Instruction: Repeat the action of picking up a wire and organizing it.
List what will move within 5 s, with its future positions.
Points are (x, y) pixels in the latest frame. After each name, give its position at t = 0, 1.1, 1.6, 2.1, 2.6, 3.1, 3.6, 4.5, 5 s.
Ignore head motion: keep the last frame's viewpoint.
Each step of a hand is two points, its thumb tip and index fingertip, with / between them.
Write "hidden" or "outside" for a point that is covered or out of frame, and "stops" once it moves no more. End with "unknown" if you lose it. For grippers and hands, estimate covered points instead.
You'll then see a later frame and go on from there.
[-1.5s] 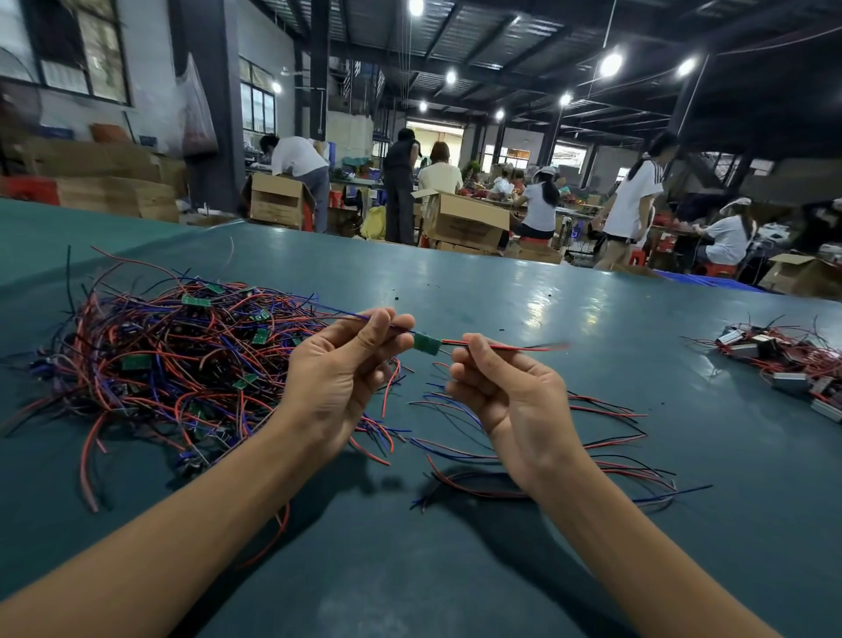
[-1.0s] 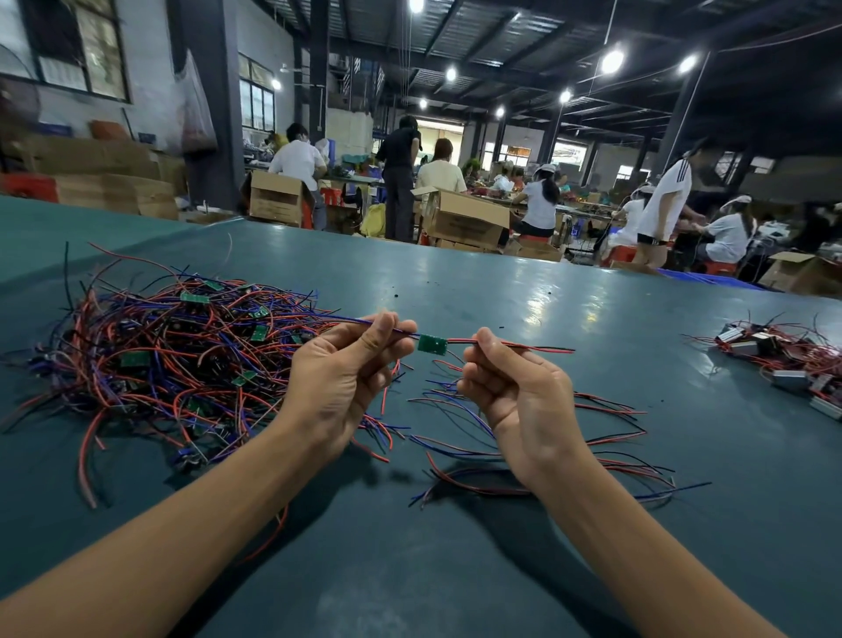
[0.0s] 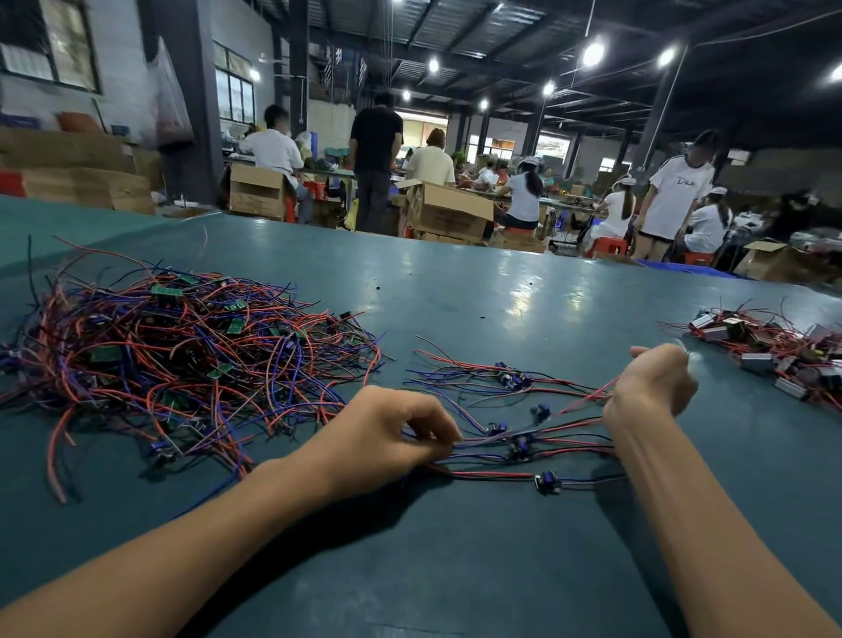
small green circuit board with red and blue wires: (541, 413) (519, 446) hidden hidden hidden hidden hidden hidden hidden
small green circuit board with red and blue wires: hidden hidden hidden (453, 348) (475, 328) (433, 338) (414, 347) stops
left hand: (447, 448)/(454, 440) (330, 325)/(332, 296) (367, 311)/(360, 282) (438, 382)/(442, 333) (341, 384)/(341, 366) (406, 344)/(421, 334) (396, 326)/(407, 326) (315, 296)/(329, 337) (442, 355)/(444, 365)
right hand: (649, 357)/(630, 349) (370, 441)/(354, 451) (405, 369)/(411, 318) (418, 344)/(410, 341) (484, 302)/(434, 312) (439, 316)/(400, 325) (409, 342)/(412, 352) (406, 346)/(414, 358) (416, 342)/(411, 340)

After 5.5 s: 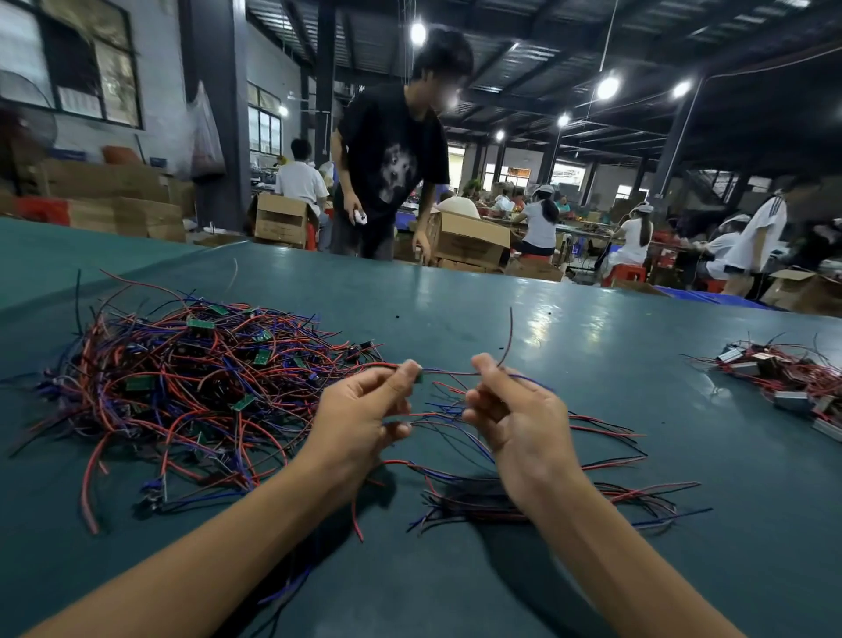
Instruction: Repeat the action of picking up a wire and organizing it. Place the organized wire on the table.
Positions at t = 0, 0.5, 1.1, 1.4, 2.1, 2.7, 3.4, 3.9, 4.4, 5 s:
small green circuit board with red and blue wires: (416, 374) (406, 363) (395, 368) (379, 360) (402, 356) (405, 358) (522, 405) (576, 473) (558, 482) (558, 482)
left hand: (418, 367)/(424, 386) (404, 351)/(410, 369) (394, 351)/(393, 366) (379, 347)/(378, 359) (407, 377)/(407, 341) (400, 357)/(399, 369) (422, 372)/(428, 369) (468, 482)/(469, 476) (365, 404)/(367, 412) (353, 370)/(341, 380)
right hand: (472, 364)/(470, 369) (502, 353)/(490, 358) (510, 379)/(497, 368) (490, 383)/(488, 377) (521, 382)/(515, 369) (449, 414)/(444, 378) (573, 327)/(554, 386) (670, 392)/(676, 409) (731, 387)/(696, 405) (608, 347)/(608, 411)

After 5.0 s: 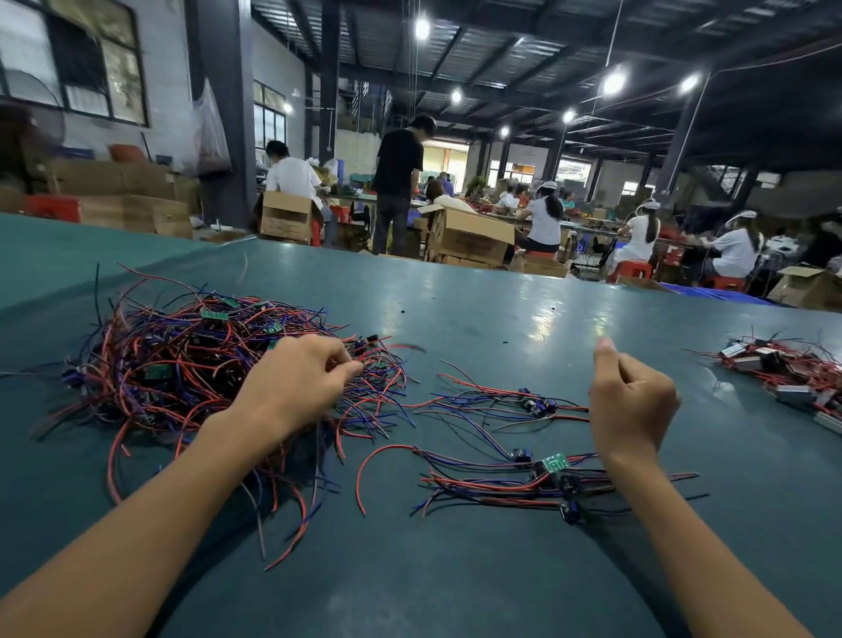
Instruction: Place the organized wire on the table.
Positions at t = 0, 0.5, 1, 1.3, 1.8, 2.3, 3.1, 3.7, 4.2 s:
small green circuit board with red and blue wires: hidden (359, 328) (414, 380) (424, 387) (408, 422) (438, 385) (354, 323) (393, 346) (435, 392)
left hand: (360, 360)/(349, 370) (343, 293)/(363, 305) (423, 348)/(448, 368) (435, 370)/(448, 375) (347, 317)/(370, 329) (444, 361)/(454, 390) (348, 310)/(372, 314) (396, 332)/(426, 333) (430, 382)/(444, 370)
right hand: (608, 338)/(607, 399) (497, 346)/(474, 368) (418, 383)/(404, 408) (427, 377)/(405, 398) (404, 406)/(380, 443) (438, 357)/(423, 388) (450, 366)/(437, 434) (451, 361)/(433, 419) (436, 371)/(421, 394)

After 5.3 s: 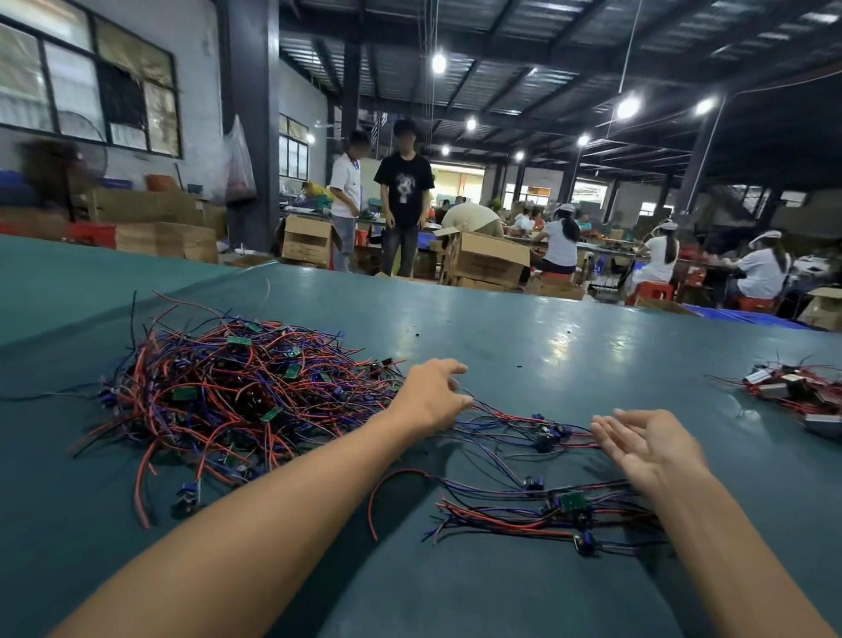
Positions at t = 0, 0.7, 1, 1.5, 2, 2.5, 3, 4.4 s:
small green circuit board with red and blue wires: hidden hidden hidden (391, 438) (414, 445) (474, 391) (418, 417) (413, 425)
left hand: (470, 397)/(465, 367) (310, 395)/(312, 394) (340, 384)/(331, 383) (397, 399)/(392, 397) (387, 367)/(380, 362) (430, 413)/(424, 399) (419, 403)/(421, 412) (406, 415)/(416, 418)
right hand: (612, 424)/(606, 415) (516, 405)/(508, 397) (507, 413)/(499, 403) (444, 439)/(445, 404) (428, 457)/(418, 434) (455, 402)/(467, 399) (417, 432)/(415, 422) (423, 424)/(413, 412)

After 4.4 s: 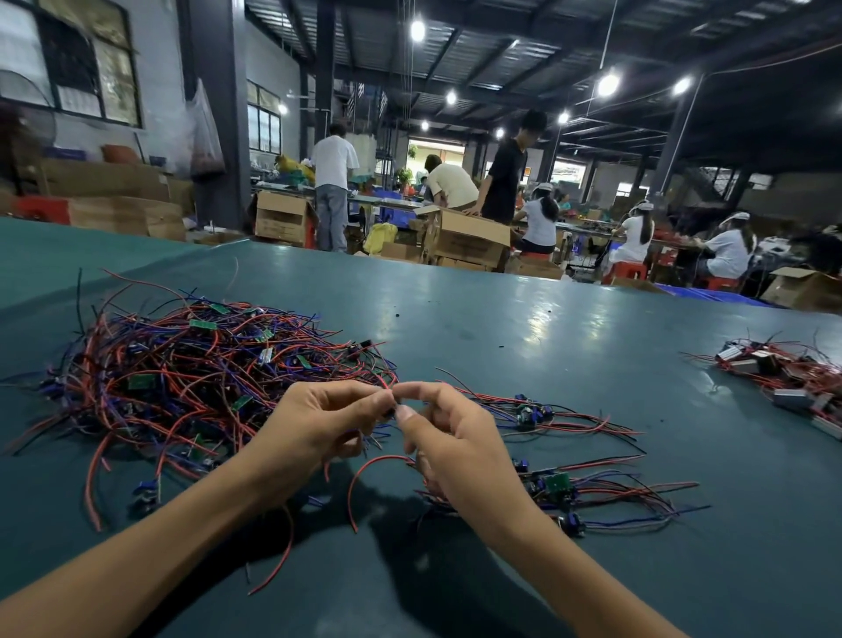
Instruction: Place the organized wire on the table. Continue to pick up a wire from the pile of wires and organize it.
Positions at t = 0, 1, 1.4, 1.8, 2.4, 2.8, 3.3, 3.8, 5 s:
small green circuit board with red and blue wires: (392, 410) (333, 354) (342, 357) (351, 361) (444, 392) (527, 434) (526, 421) hidden hidden
left hand: (386, 401)/(396, 402) (331, 346)/(338, 349) (337, 368)/(374, 340) (344, 350)/(368, 359) (406, 422)/(410, 426) (416, 432)/(416, 437) (376, 394)/(387, 390) (311, 373)/(301, 353) (292, 339)/(294, 371)
right hand: (403, 408)/(393, 397) (404, 412)/(427, 479) (490, 349)/(458, 430) (443, 374)/(416, 406) (473, 359)/(453, 368) (566, 410)/(568, 432) (646, 424)/(678, 459) (546, 370)/(543, 375) (489, 412)/(485, 419)

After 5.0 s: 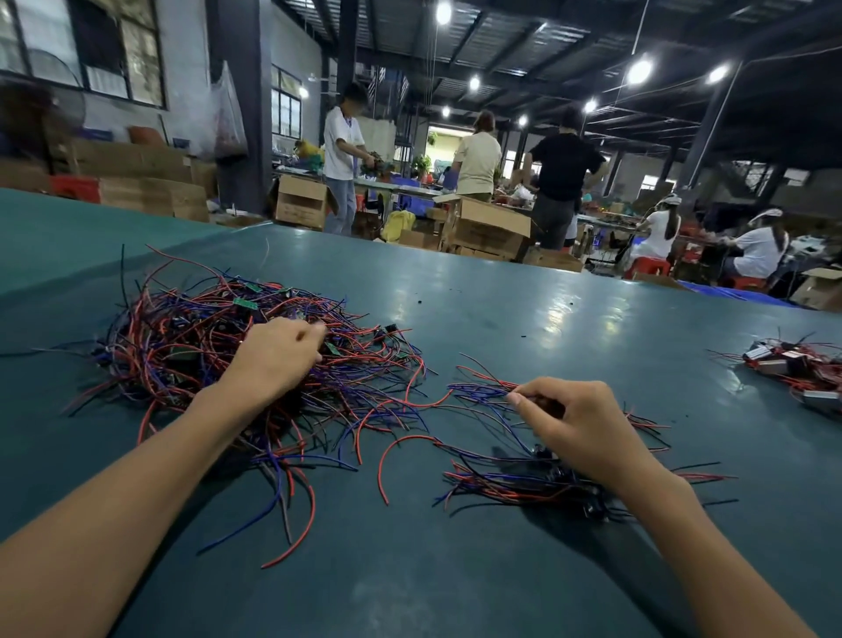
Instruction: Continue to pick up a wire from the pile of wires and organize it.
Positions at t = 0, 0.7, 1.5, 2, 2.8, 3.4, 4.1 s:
small green circuit board with red and blue wires: hidden hidden (361, 314) (439, 382) (429, 389) (414, 329) (374, 340)
left hand: (324, 319)/(325, 351) (317, 343)/(311, 351) (378, 323)/(361, 307) (449, 387)/(450, 363) (441, 396)/(423, 398) (410, 313)/(427, 331) (375, 326)/(345, 349)
right hand: (516, 398)/(513, 404) (513, 400)/(511, 407) (510, 399)/(507, 403) (462, 382)/(442, 373) (538, 347)/(522, 370) (499, 346)/(448, 383) (411, 434)/(405, 467)

